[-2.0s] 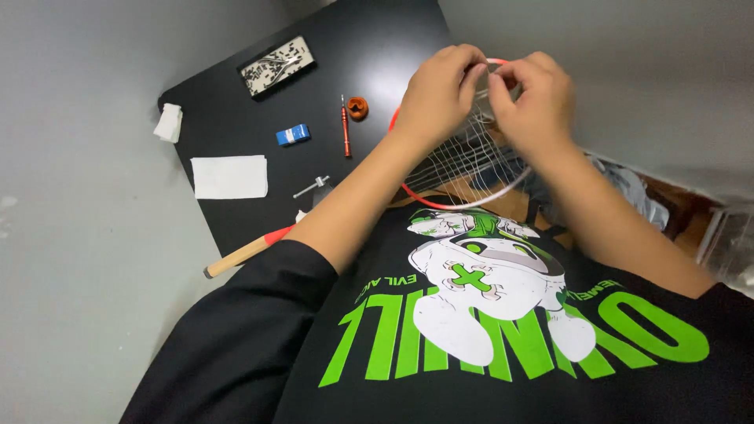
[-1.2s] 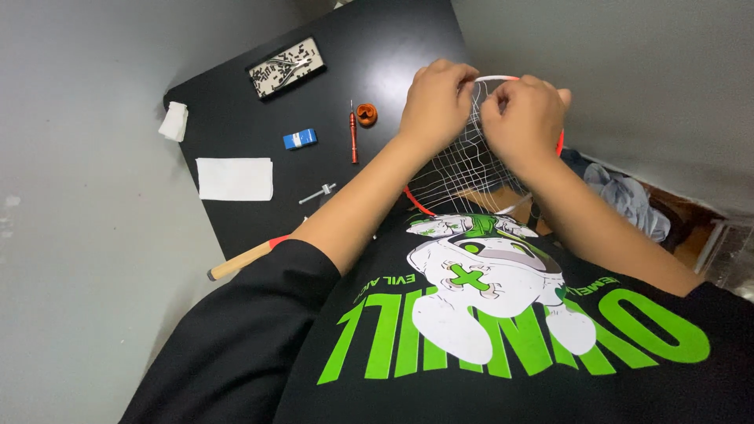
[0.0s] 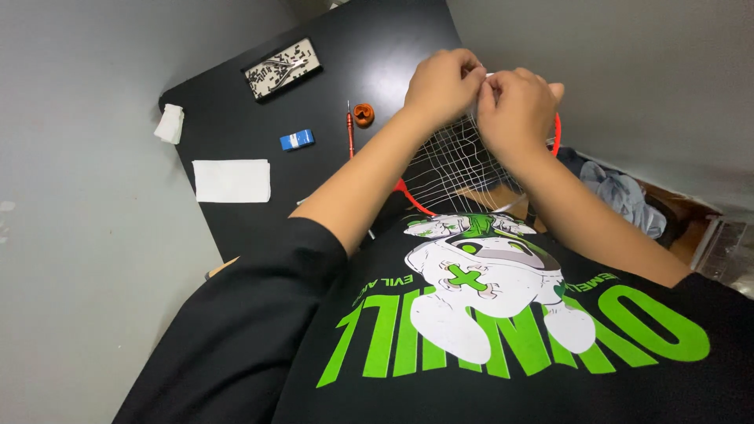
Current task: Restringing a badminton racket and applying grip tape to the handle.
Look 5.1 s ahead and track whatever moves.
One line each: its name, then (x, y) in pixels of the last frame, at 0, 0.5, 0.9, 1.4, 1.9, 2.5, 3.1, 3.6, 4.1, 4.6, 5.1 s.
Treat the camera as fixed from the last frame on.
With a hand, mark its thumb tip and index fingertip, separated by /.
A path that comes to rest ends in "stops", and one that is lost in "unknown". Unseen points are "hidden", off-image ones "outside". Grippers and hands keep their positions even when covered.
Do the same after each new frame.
white racket string: (484, 80) (480, 53) (486, 45) (492, 27) (489, 31) (495, 23) (509, 23) (509, 20) (517, 21) (512, 23) (520, 28)
right hand: (481, 84)/(488, 87) (483, 37)/(481, 39) outside (513, 6)/(505, 18) (536, 78)/(534, 68) (525, 105)/(525, 95) stops

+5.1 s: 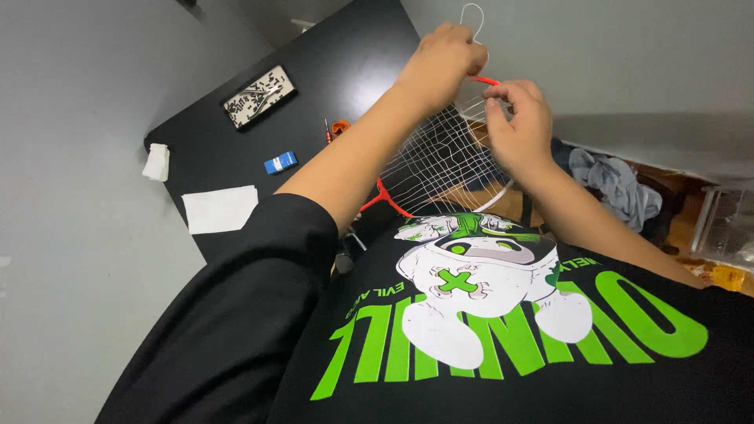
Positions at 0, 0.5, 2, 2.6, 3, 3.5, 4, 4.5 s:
orange and black grip tape: (341, 128) hidden (353, 114) (278, 126) (194, 291) (208, 295) (211, 288) (209, 296)
white racket string: (478, 29) (449, 46) (422, 60) hidden hidden hidden hidden hidden
left hand: (462, 71)/(469, 71) (431, 55)/(444, 37) (269, 279)/(248, 275) (241, 293)/(225, 288) (178, 303)/(178, 291) (178, 311)/(186, 294) (192, 303)/(196, 293) (193, 316)/(191, 302)
right hand: (491, 101)/(489, 95) (490, 104)/(489, 95) (350, 130)/(350, 113) (264, 164)/(256, 143) (181, 312)/(167, 296) (202, 316)/(210, 301) stops

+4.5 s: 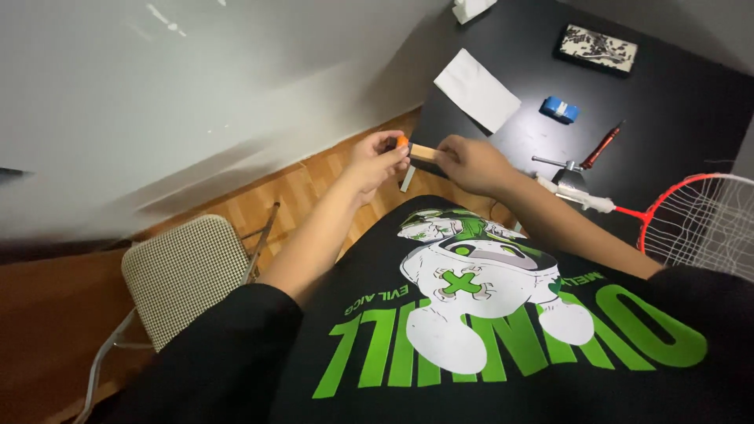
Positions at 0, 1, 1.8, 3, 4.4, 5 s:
orange and black grip tape: (402, 144) (391, 145) (400, 149) (402, 148) (397, 159) (395, 158)
left hand: (405, 147)/(403, 134) (400, 145)/(401, 143) (397, 146)/(412, 158) (404, 155)/(415, 152) (397, 162)/(415, 152) (397, 164)/(412, 155)
right hand: (436, 157)/(444, 154) (386, 127)/(409, 161) (400, 134)/(396, 153) (410, 135)/(412, 158) (404, 150)/(422, 170) (407, 153)/(420, 173)

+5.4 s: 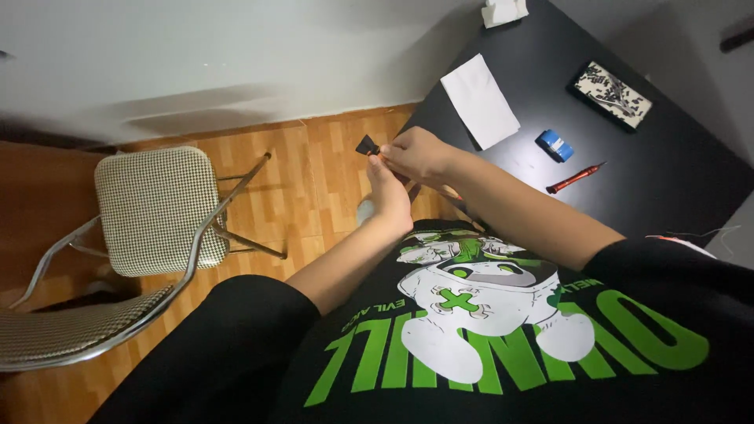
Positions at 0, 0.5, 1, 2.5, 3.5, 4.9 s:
orange and black grip tape: (369, 147) (367, 144) (369, 146) (372, 149) (378, 149) (392, 152)
left hand: (371, 158)/(386, 152) (378, 148)/(396, 156) (380, 157)/(402, 159) (388, 159)/(403, 165) (397, 162)/(408, 169) (424, 169)/(433, 181)
right hand: (381, 148)/(386, 168) (370, 137)/(377, 157) (375, 145)/(377, 158) (391, 151)/(387, 169) (399, 153)/(397, 167) (425, 162)/(429, 171)

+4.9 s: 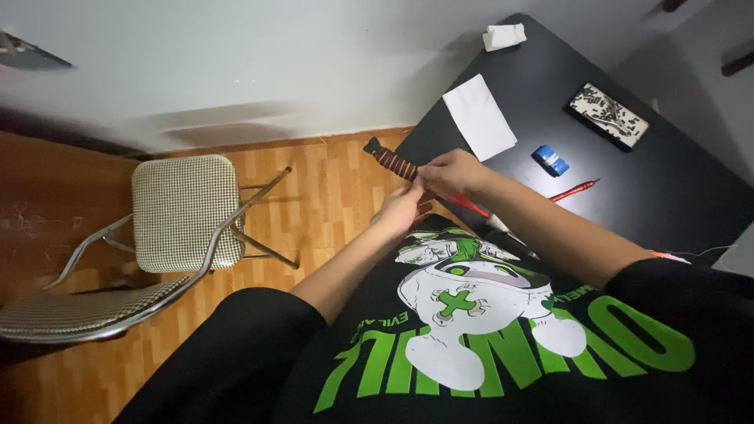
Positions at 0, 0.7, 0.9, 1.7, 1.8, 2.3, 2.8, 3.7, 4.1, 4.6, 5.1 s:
small folded white cloth: (504, 37) (504, 37) (504, 37) (504, 37) (504, 37) (504, 37) (504, 37) (504, 37) (499, 43) (492, 51) (425, 101)
left hand: (421, 178)/(430, 190) (424, 180)/(433, 185) (423, 181)/(430, 186) (433, 189)/(438, 199) (433, 187)/(436, 199) (434, 188)/(443, 195) (443, 193)/(434, 215) (438, 195)/(427, 206) (393, 188)/(392, 195) (350, 173)/(352, 179) (381, 145)/(382, 142)
right hand: (419, 169)/(424, 179) (422, 171)/(422, 180) (422, 172)/(423, 178) (433, 177)/(435, 186) (435, 173)/(433, 179) (438, 180)/(442, 188) (441, 182)/(444, 188) (467, 157)/(472, 156) (493, 81)/(506, 61) (482, 71)/(488, 57) (423, 103)/(427, 89)

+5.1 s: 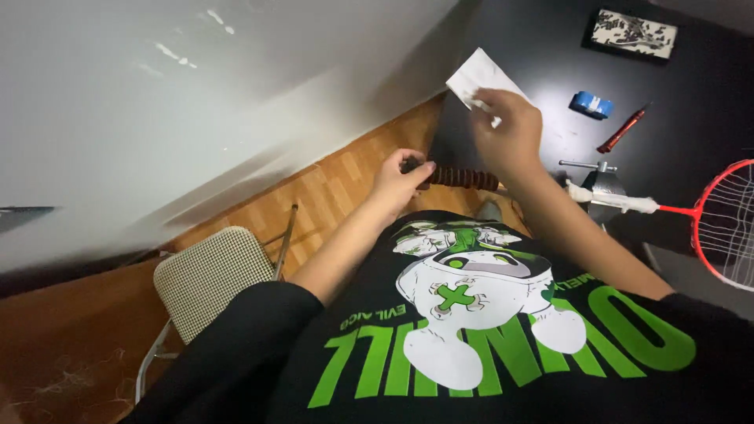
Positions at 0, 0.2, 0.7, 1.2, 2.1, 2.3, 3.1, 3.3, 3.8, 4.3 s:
small folded white cloth: (483, 107) (439, 149) (523, 170) (523, 184) (690, 201) (662, 200) outside outside outside outside
left hand: (430, 163)/(424, 158) (426, 163)/(415, 155) (428, 164)/(417, 154) (432, 159)/(425, 156) (469, 163)/(462, 137) (520, 178)/(515, 159) (586, 171)/(568, 170) (586, 169)/(569, 167) (588, 165)/(566, 165) (577, 157)/(550, 170)
right hand: (477, 108)/(478, 93) (453, 163)/(446, 148) (529, 192)/(516, 175) (530, 207)/(521, 183) (687, 229)/(689, 207) (674, 230)/(671, 208) outside outside outside outside

